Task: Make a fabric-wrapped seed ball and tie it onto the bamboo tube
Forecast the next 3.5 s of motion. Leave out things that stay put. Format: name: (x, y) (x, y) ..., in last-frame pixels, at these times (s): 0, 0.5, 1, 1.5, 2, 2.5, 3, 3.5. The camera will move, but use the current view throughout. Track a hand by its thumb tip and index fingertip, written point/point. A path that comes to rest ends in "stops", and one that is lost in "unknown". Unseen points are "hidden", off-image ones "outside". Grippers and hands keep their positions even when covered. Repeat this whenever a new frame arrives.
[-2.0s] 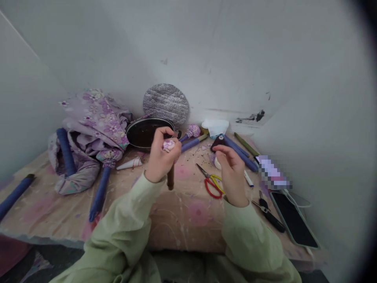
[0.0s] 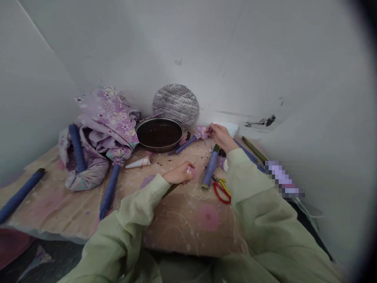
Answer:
floral fabric seed ball on brown bamboo tube: (188, 172) (187, 170) (203, 167) (204, 164) (205, 163) (211, 168) stops
thin purple fabric strip: (211, 137) (222, 122) (227, 151) (217, 154) (220, 165) (227, 170) stops
green bamboo tube wrapped in blue: (211, 167) (215, 159) stops
black-screen phone in pale green case: (305, 227) (305, 227) (305, 227) (305, 227) (305, 227) (305, 227) (300, 218) (299, 225)
left hand: (191, 178)/(195, 170) (191, 175)/(194, 166) (217, 171)/(216, 157) (218, 166)/(215, 153) (221, 164)/(216, 163) (226, 171)/(222, 170) stops
right hand: (210, 123)/(209, 129) (218, 117)/(217, 120) (237, 151)/(229, 145) (226, 157)/(221, 152) (223, 165)/(216, 163) (226, 174)/(219, 173) (284, 196)/(295, 195) (287, 218)/(309, 219)

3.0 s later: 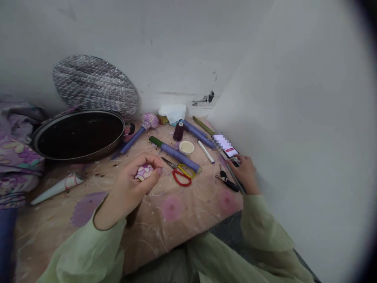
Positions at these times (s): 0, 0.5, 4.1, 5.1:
floral fabric seed ball on brown bamboo tube: (143, 174) (142, 173) (141, 185) (145, 177)
thin purple fabric strip: (163, 170) (163, 166) hidden (141, 185)
black-screen phone in pale green case: (239, 175) (239, 177) (237, 206) (237, 206)
left hand: (162, 170)/(159, 170) (161, 170)/(157, 170) (159, 184)/(157, 183) (159, 181)/(156, 154)
right hand: (227, 162)/(233, 159) (232, 177)/(244, 171) (178, 191)/(179, 168) (145, 190)/(143, 196)

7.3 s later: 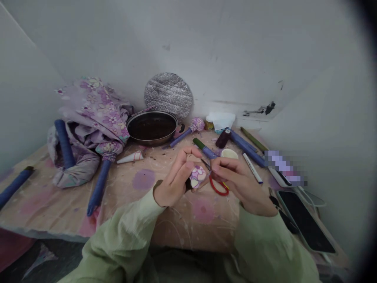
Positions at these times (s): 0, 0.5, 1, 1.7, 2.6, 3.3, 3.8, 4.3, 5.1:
floral fabric seed ball on brown bamboo tube: (197, 176) (214, 181) (207, 176) (199, 168) (199, 163) (200, 166) (198, 167) (197, 170) (190, 179)
thin purple fabric strip: (204, 182) (211, 169) (210, 168) (210, 165) (187, 181) (187, 181) (177, 181) (179, 173) hidden
left hand: (192, 162)/(199, 161) (210, 168)/(198, 167) (209, 170)/(196, 168) (194, 166)/(182, 164) (194, 168)/(187, 166) (195, 170)/(189, 171) (188, 172)/(190, 172) (187, 165)/(188, 171) (185, 166)/(185, 176)
right hand: (210, 167)/(215, 177) (202, 162)/(215, 171) (205, 170)/(216, 182) (221, 155)/(222, 158) (199, 170)/(202, 174) (201, 174)/(207, 175) (200, 174)/(205, 177) (198, 177)/(203, 180) (195, 185)/(202, 187)

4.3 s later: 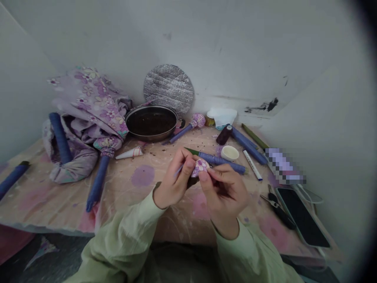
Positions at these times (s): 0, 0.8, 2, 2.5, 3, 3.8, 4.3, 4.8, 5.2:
floral fabric seed ball on brown bamboo tube: (200, 167) (193, 176) (199, 177) (197, 176) (194, 179) (201, 202) (204, 204) (201, 201) (203, 197)
thin purple fabric strip: (181, 170) hidden (179, 169) (205, 182) (204, 186) (187, 178) (184, 185) (182, 182) (184, 181)
left hand: (190, 161)/(191, 168) (187, 163)/(188, 173) (192, 159)/(194, 168) (191, 160)/(187, 167) (190, 161)/(185, 169) (202, 181)/(193, 188) (200, 185)/(193, 192) (198, 182)/(190, 188) (201, 179)/(193, 186)
right hand: (201, 175)/(207, 177) (198, 182)/(206, 185) (202, 184)/(210, 184) (210, 186)/(213, 179) (215, 188)/(217, 191) (202, 180)/(213, 190) (203, 177)/(200, 184) (196, 179)/(200, 175) (197, 175)/(203, 174)

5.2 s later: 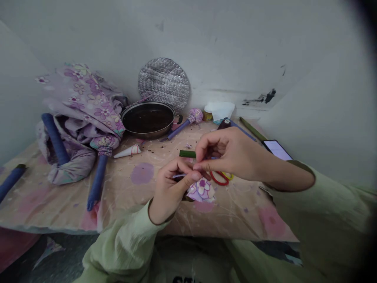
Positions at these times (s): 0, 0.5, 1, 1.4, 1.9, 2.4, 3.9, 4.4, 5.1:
floral fabric seed ball on brown bamboo tube: (201, 190) (200, 190) (196, 184) (198, 178) (190, 176) (186, 178) (185, 177) (184, 184) (182, 170)
thin purple fabric strip: (181, 176) (179, 177) (180, 173) (179, 174) (197, 186) (197, 185) (200, 163) hidden hidden
left hand: (198, 173)/(191, 181) (198, 174)/(190, 182) (200, 166)/(195, 176) (200, 164)/(195, 175) (183, 161)/(180, 170) (178, 161)/(174, 170) (184, 160)/(180, 170) (189, 162)/(181, 173) (178, 192)/(180, 159)
right hand: (194, 169)/(201, 168) (196, 168)/(208, 174) (198, 176)/(209, 179) (206, 192)/(199, 193) (210, 202)/(202, 197) (210, 186)/(209, 193) (192, 177)/(185, 178) (191, 183)/(188, 186) (190, 172)/(186, 173)

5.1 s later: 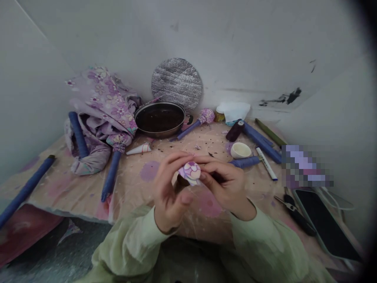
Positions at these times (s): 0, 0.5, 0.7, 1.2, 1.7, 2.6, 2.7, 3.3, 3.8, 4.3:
floral fabric seed ball on brown bamboo tube: (190, 173) (188, 162) (187, 158) (185, 157) (185, 158) (183, 160) (184, 159) (185, 160) (177, 153) (177, 154)
thin purple fabric strip: hidden (192, 170) (192, 169) (192, 169) (196, 168) (195, 164) (195, 163) (196, 158) (187, 155) (188, 153)
right hand: (198, 175)/(194, 176) (196, 166)/(191, 167) (196, 165)/(192, 167) (199, 167)/(190, 168) (204, 171)/(197, 172) (204, 165)/(200, 170) (204, 163)/(200, 169) (199, 159)/(196, 164) (191, 154)/(190, 158) (191, 151)/(190, 156)

